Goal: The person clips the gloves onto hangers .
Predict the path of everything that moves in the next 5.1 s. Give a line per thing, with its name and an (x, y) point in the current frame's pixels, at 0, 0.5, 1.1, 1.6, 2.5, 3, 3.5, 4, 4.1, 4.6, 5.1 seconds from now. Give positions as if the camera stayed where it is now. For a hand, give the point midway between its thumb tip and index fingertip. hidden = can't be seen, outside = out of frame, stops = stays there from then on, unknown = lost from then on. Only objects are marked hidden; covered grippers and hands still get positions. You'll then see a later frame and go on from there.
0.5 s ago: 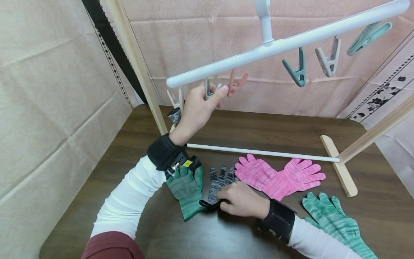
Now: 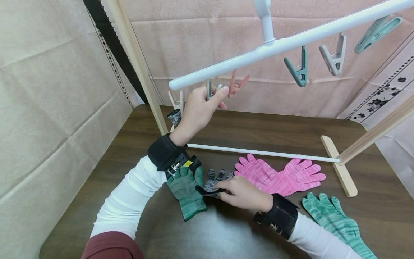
gray and black knit glove: (214, 186) (213, 187) (209, 169) (211, 157) (210, 144) (214, 143) (215, 139) (217, 137) (216, 137) (215, 137) (218, 133)
left hand: (224, 97) (223, 97) (221, 98) (225, 102) (225, 103) (224, 103) (224, 101) (224, 100) (224, 100) (218, 103) (218, 103)
right hand: (214, 193) (209, 183) (210, 162) (213, 149) (212, 130) (212, 124) (215, 118) (219, 115) (219, 114) (214, 115) (218, 110)

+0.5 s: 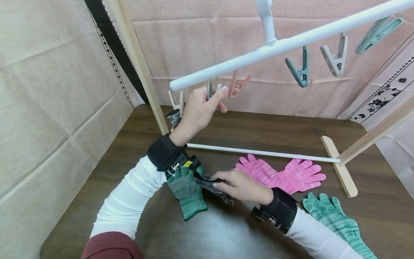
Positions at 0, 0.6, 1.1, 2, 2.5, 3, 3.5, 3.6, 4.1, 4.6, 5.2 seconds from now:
gray and black knit glove: (214, 187) (210, 169) (212, 157) (211, 144) (214, 143) (216, 139) (218, 137) (217, 137) (216, 137) (219, 133) (219, 131)
right hand: (210, 184) (211, 162) (214, 149) (213, 130) (213, 124) (216, 118) (220, 115) (220, 114) (215, 115) (219, 110) (221, 106)

